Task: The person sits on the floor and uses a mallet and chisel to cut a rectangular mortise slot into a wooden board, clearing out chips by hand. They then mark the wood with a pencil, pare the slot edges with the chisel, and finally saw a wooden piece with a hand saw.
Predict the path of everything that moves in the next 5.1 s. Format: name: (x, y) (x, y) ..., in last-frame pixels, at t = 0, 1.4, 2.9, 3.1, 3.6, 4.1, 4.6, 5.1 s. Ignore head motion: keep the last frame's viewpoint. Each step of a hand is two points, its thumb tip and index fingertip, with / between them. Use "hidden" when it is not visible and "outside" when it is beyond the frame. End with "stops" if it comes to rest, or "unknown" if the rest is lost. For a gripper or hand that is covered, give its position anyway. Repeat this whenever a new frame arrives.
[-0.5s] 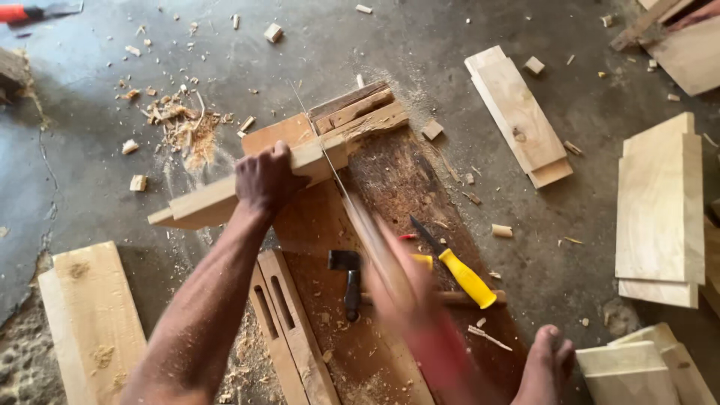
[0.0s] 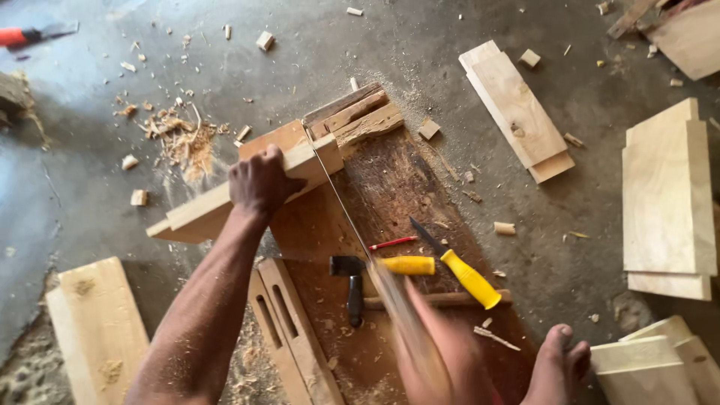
hand saw with wooden handle: (371, 261) (322, 162) (359, 228) (366, 248) (330, 178) (369, 250) (541, 338) (521, 269)
light wooden board with tenon ends: (245, 195) (247, 196) (249, 193) (249, 194) (249, 193) (250, 192) (256, 183) (221, 154)
left hand: (306, 180)/(272, 172) (310, 186)/(280, 170) (308, 179)/(276, 173) (309, 182)/(277, 168) (309, 181)/(278, 168) (307, 179)/(279, 167) (307, 167)/(271, 151) (164, 144)/(143, 145)
right hand: (495, 292)/(540, 281) (333, 208)/(348, 182) (375, 283)/(386, 246) (389, 311)/(400, 266) (346, 231)/(355, 197) (389, 313)/(402, 272) (533, 331)/(582, 323) (547, 346)/(556, 304)

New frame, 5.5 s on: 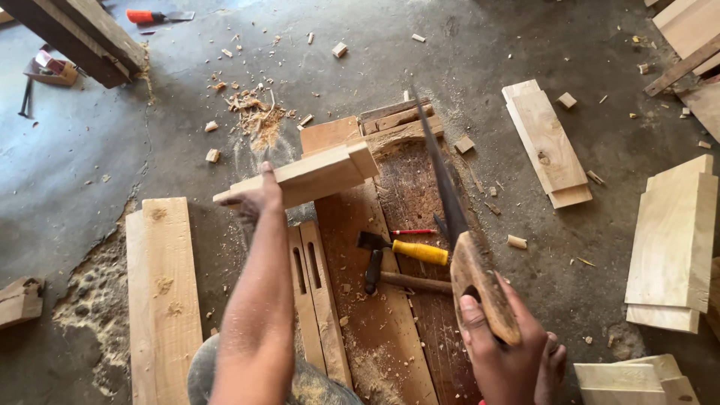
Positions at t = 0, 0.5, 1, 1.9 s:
hand saw with wooden handle: (462, 237) (436, 229) (397, 224) (391, 236)
left hand: (267, 169)/(224, 197) (357, 181)/(348, 157) (358, 145)/(338, 150) (363, 139)/(341, 156)
right hand: (467, 300)/(486, 272) (437, 291)/(455, 262) (401, 277)/(419, 243) (398, 287)/(412, 253)

